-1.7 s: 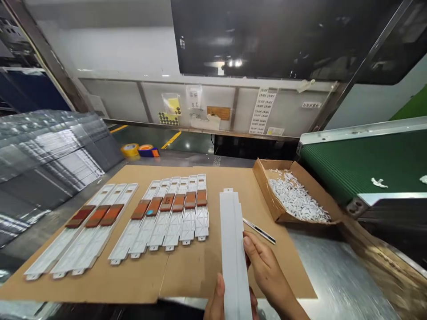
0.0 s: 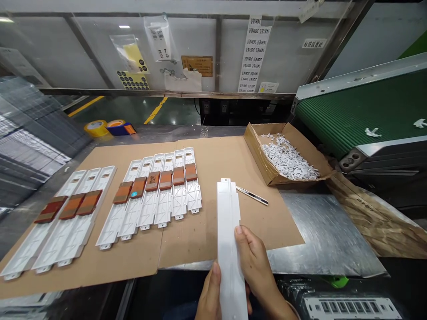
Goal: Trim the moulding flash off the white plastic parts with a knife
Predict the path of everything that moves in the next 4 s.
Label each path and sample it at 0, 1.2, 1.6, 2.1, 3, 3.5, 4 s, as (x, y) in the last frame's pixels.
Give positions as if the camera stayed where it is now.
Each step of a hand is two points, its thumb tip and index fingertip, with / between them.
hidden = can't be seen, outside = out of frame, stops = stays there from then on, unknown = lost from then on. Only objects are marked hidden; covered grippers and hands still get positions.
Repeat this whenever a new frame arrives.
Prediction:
long white plastic part with a square hole: (230, 253) (160, 229) (157, 234) (160, 234) (165, 232) (163, 219) (149, 224)
slim black and white utility knife: (252, 196) (220, 289) (213, 300) (214, 304) (217, 305) (238, 283) (250, 266)
left hand: (216, 258)/(243, 274) (142, 219)/(156, 219) (139, 224)/(152, 227) (141, 224)/(154, 228) (146, 221)/(160, 225) (155, 219)/(167, 207) (169, 225)/(159, 211)
right hand: (236, 225)/(236, 246) (227, 284)/(225, 302) (218, 292)/(231, 315) (216, 294)/(230, 318) (218, 295)/outside (240, 289)/(229, 265) (248, 272)/(243, 252)

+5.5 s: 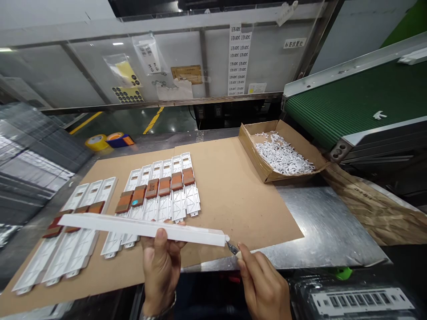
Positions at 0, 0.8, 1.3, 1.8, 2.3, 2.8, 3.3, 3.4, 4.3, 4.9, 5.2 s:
long white plastic part with a square hole: (145, 229) (169, 237) (181, 211) (184, 210) (186, 212) (189, 211) (187, 205) (187, 207) (151, 217) stops
slim black and white utility knife: (238, 254) (275, 234) (246, 256) (229, 273) (227, 271) (228, 272) (245, 259) (249, 248) (239, 255) (235, 253) (235, 252)
left hand: (162, 225)/(157, 217) (151, 235)/(174, 232) (190, 212)/(189, 207) (193, 213)/(191, 206) (196, 213)/(192, 210) (199, 212)/(194, 212) (200, 212)/(192, 205) (205, 217)/(191, 205) (197, 224)/(169, 215) stops
right hand: (243, 263)/(239, 243) (260, 232)/(249, 230) (249, 262)/(237, 248) (230, 274)/(235, 294) (228, 271)/(232, 290) (229, 272)/(233, 292) (232, 261)/(232, 249) (235, 243)/(235, 247) (241, 260)/(235, 256) (238, 259)/(233, 255) (238, 258)/(234, 258)

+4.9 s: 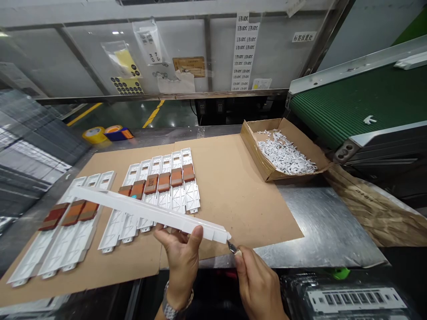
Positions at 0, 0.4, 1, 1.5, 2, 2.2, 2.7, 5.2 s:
long white plastic part with a square hole: (152, 213) (153, 213) (160, 212) (227, 225) (224, 212) (224, 207) (224, 203) hidden
slim black and white utility knife: (236, 252) (237, 252) (246, 247) (269, 208) (245, 192) (246, 188) (240, 184) (231, 163)
left hand: (200, 221)/(172, 216) (201, 221)/(172, 215) (200, 222)/(168, 209) (226, 236)/(220, 222) (224, 224)/(223, 201) (228, 212)/(227, 192) (234, 207)/(228, 200) unknown
right hand: (239, 258)/(234, 254) (239, 258)/(235, 257) (249, 250)/(243, 248) (268, 212)/(264, 204) (245, 191)/(242, 188) (240, 184)/(240, 188) (232, 182)/(236, 188) (228, 172)/(230, 171)

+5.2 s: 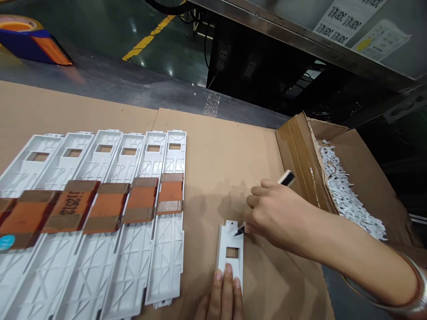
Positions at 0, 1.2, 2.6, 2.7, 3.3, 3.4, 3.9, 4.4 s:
long white plastic part with a square hole: hidden hidden (230, 300) (229, 296) (229, 291) (229, 291) (233, 311) (222, 298)
slim black and white utility knife: (264, 204) (259, 275) (256, 239) (254, 238) (252, 239) (250, 238) (337, 272) (371, 311)
right hand: (251, 220)/(259, 226) (248, 263)/(239, 248) (242, 240)/(240, 236) (241, 240)/(237, 231) (239, 241)/(236, 235) (238, 241)/(236, 235) (311, 258)/(315, 283) outside/(348, 289)

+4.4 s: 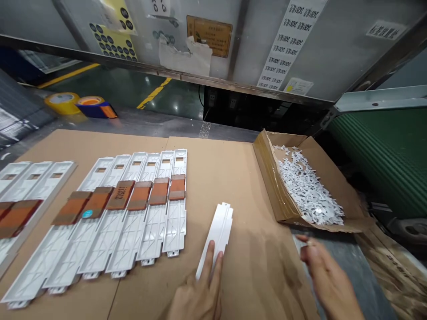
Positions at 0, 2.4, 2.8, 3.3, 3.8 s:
long white plastic part with a square hole: (213, 253) hidden hidden hidden (217, 262)
slim black and white utility knife: (307, 245) (240, 220) (229, 207) (224, 202) (233, 226)
right hand: (307, 247)/(297, 238) (227, 229)/(233, 228) (223, 220)/(226, 220) (223, 209)/(224, 217) (228, 227)/(227, 223)

